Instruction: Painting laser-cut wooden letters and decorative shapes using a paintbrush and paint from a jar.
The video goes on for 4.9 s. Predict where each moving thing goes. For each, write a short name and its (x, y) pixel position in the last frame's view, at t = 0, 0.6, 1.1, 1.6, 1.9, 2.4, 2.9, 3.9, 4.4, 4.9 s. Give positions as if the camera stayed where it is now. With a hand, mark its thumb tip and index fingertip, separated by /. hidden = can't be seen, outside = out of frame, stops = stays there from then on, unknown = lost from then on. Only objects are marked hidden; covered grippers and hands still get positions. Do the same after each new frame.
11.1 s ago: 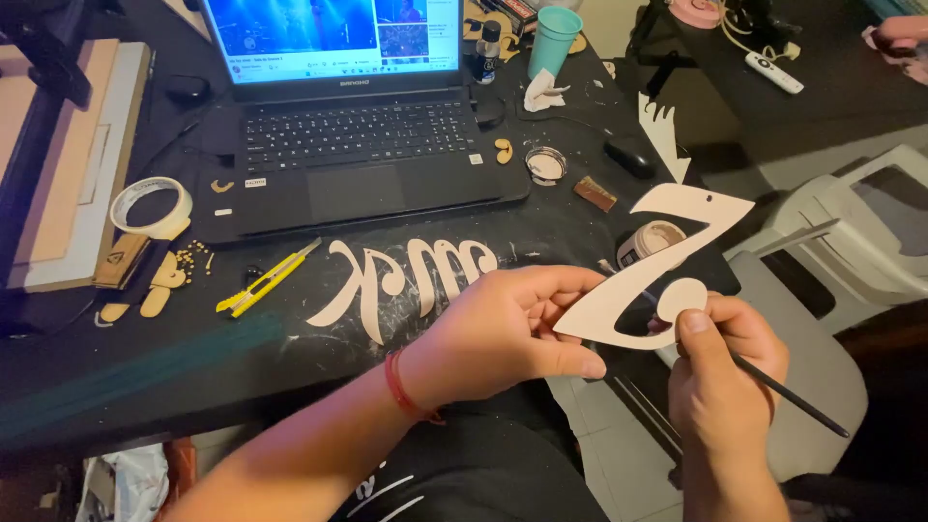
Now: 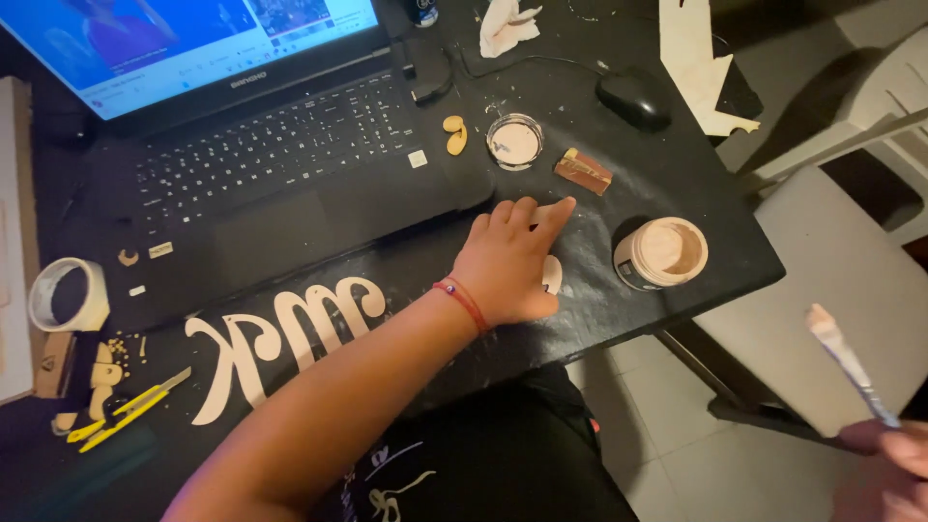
wooden letter Z: (550, 267) (465, 421) (484, 388) (487, 324) (474, 316) (457, 314) (472, 311) stops
dark-handled paintbrush: (879, 409) (642, 431) (591, 492) (561, 405) (535, 389) (709, 353) (814, 262) (780, 261) (852, 259) (593, 344)
left hand: (543, 296)/(567, 204) outside/(195, 365) outside/(236, 378) (431, 403)/(413, 331) (460, 395)/(439, 320) (435, 370)/(426, 367) (444, 359)/(446, 354) (444, 354)/(445, 355) (440, 352)/(440, 352) (434, 359)/(419, 318)
right hand: (893, 444)/(842, 440) (585, 520)/(625, 423) (531, 498)/(564, 500) (523, 401)/(530, 411) (501, 386)/(507, 389) (713, 348)/(700, 359) (748, 252)/(764, 248) (720, 259)/(726, 248) (811, 251)/(832, 257) (546, 340)/(546, 336)

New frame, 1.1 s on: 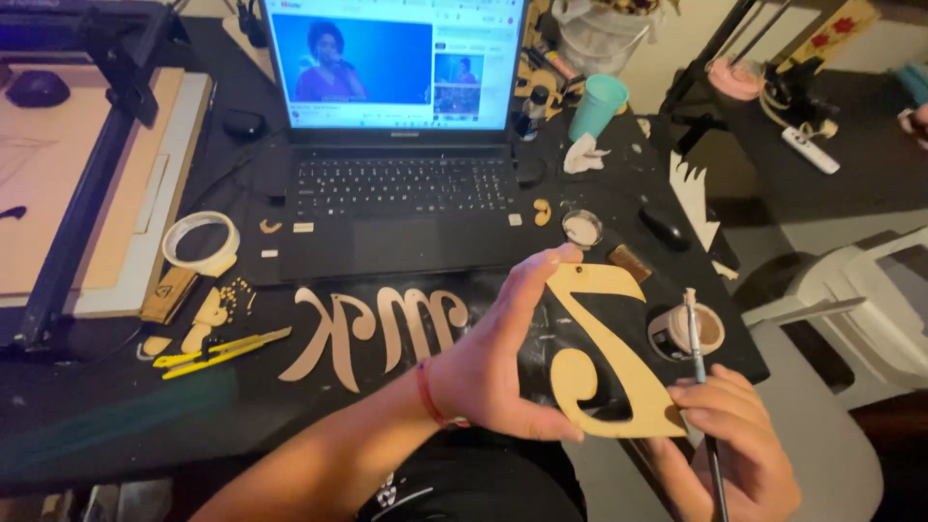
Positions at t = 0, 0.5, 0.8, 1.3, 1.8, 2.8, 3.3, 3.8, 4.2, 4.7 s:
wooden letter Z: (615, 352) (572, 341) (546, 343) (537, 335) stops
dark-handled paintbrush: (706, 413) (636, 404) (604, 399) (745, 385) (810, 343) (784, 342) (832, 348) (661, 365) (633, 374) (631, 351)
left hand: (575, 438)/(557, 259) (543, 377)/(548, 314) (538, 395)/(537, 328) (530, 365)/(522, 362) (527, 364)/(529, 361) (526, 361)/(528, 362) (526, 358)/(526, 358) (517, 363)/(514, 327) (511, 364)/(509, 335) (512, 362)/(509, 340)
right hand: (648, 430)/(690, 414) (603, 399)/(609, 406) (574, 393)/(579, 397) (750, 380)/(737, 391) (763, 331)/(775, 330) (741, 336)/(745, 328) (805, 340)/(819, 346) (619, 360)/(621, 357) (593, 366)/(592, 367) (590, 345)/(591, 347)

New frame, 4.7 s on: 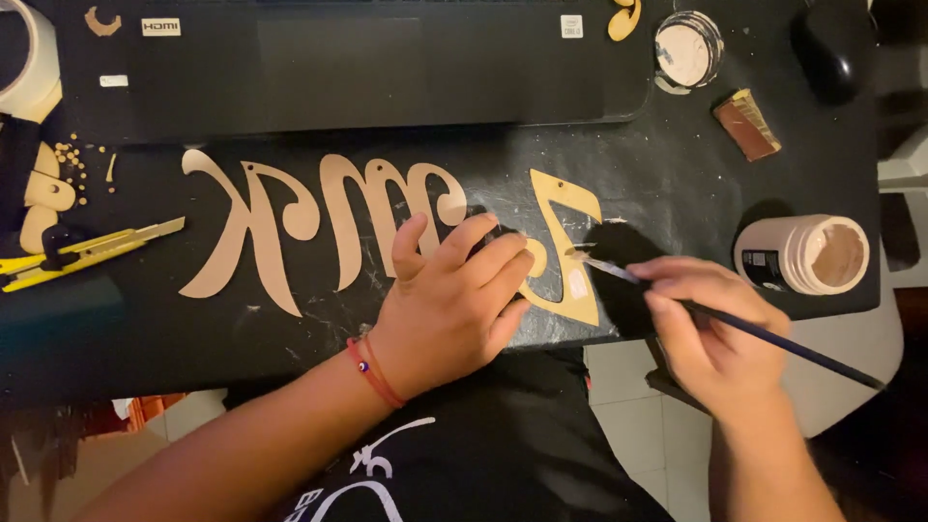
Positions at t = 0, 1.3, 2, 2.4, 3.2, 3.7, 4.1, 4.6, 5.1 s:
dark-handled paintbrush: (725, 319) (715, 322) (748, 320) (729, 325) (720, 298) (737, 337) (757, 364) (755, 363) (768, 380)
right hand: (654, 293)/(653, 295) (638, 310)/(640, 308) (673, 311)/(675, 310) (662, 315)/(659, 314) (644, 289)/(647, 284) (661, 326)/(665, 318) (696, 356)/(693, 351) (687, 350)/(686, 344) (715, 369)/(709, 365)

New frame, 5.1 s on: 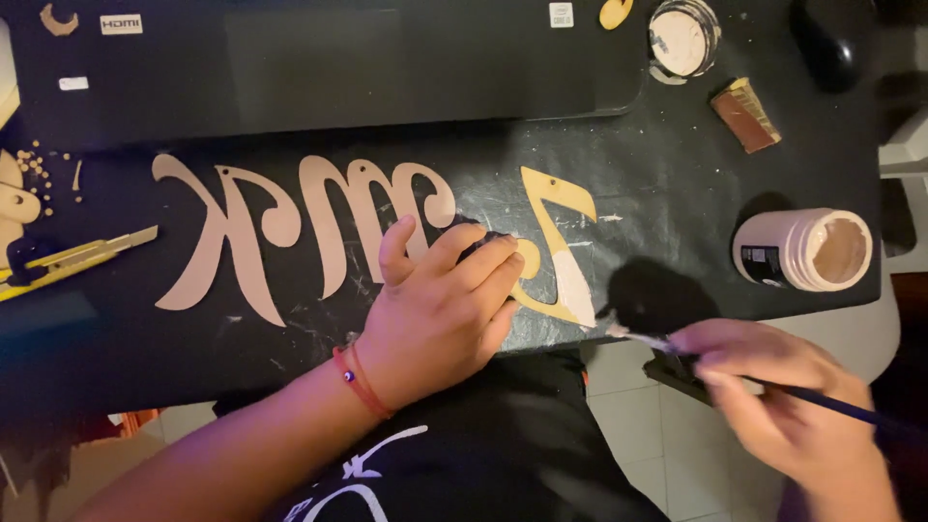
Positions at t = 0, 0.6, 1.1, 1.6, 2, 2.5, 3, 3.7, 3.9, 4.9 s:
dark-handled paintbrush: (768, 383) (718, 375) (729, 365) (742, 369) (694, 366) (732, 360) (722, 354) (701, 290) (688, 301) (701, 287)
left hand: (511, 289)/(512, 263) (510, 289)/(510, 261) (510, 288)/(511, 261) (509, 289)/(510, 263) (508, 286)/(510, 266) (513, 279)/(507, 265) (516, 285)/(508, 255) (533, 305)/(502, 259) stops
right hand: (714, 372)/(708, 368) (642, 352)/(638, 353) (651, 356)/(653, 347) (677, 356)/(674, 349) (613, 346)/(622, 338) (662, 337)/(665, 334) (657, 337)/(656, 331) (631, 269)/(627, 268) (628, 281)/(620, 283) (638, 268)/(627, 272)

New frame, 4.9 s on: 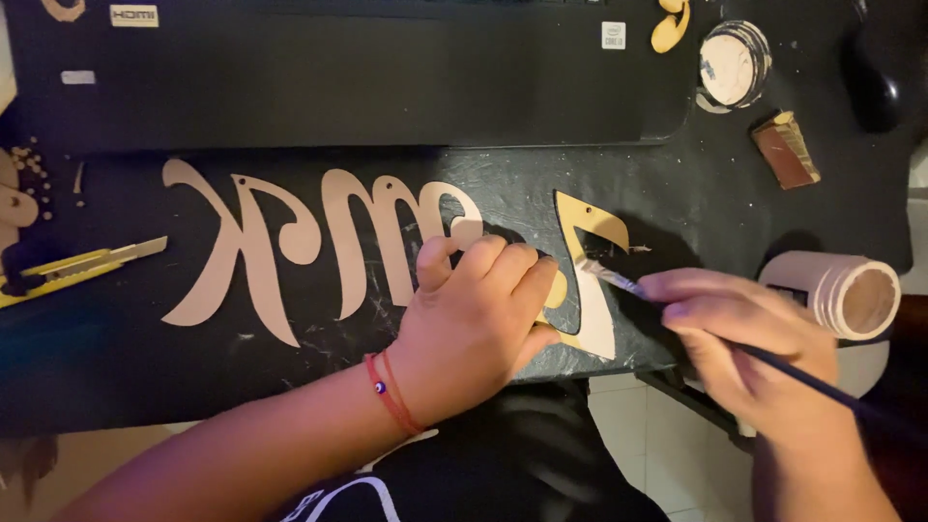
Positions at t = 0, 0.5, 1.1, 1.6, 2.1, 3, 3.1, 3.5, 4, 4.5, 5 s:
dark-handled paintbrush: (747, 349) (761, 344) (761, 311) (780, 280) (773, 243) (781, 214) (716, 221) (764, 255) (784, 238) (803, 234) (768, 232)
left hand: (556, 338)/(532, 291) (559, 338)/(531, 294) (559, 341)/(531, 295) (557, 339)/(529, 290) (554, 336)/(541, 264) stops
right hand: (678, 320)/(667, 323) (717, 337)/(709, 339) (701, 306)/(698, 307) (723, 257)/(730, 266) (722, 237)/(735, 241) (729, 210)/(758, 212) (707, 212)/(732, 223) (723, 238)/(731, 250) (721, 220)/(748, 228) (715, 216)/(740, 226) (678, 213)/(705, 224)

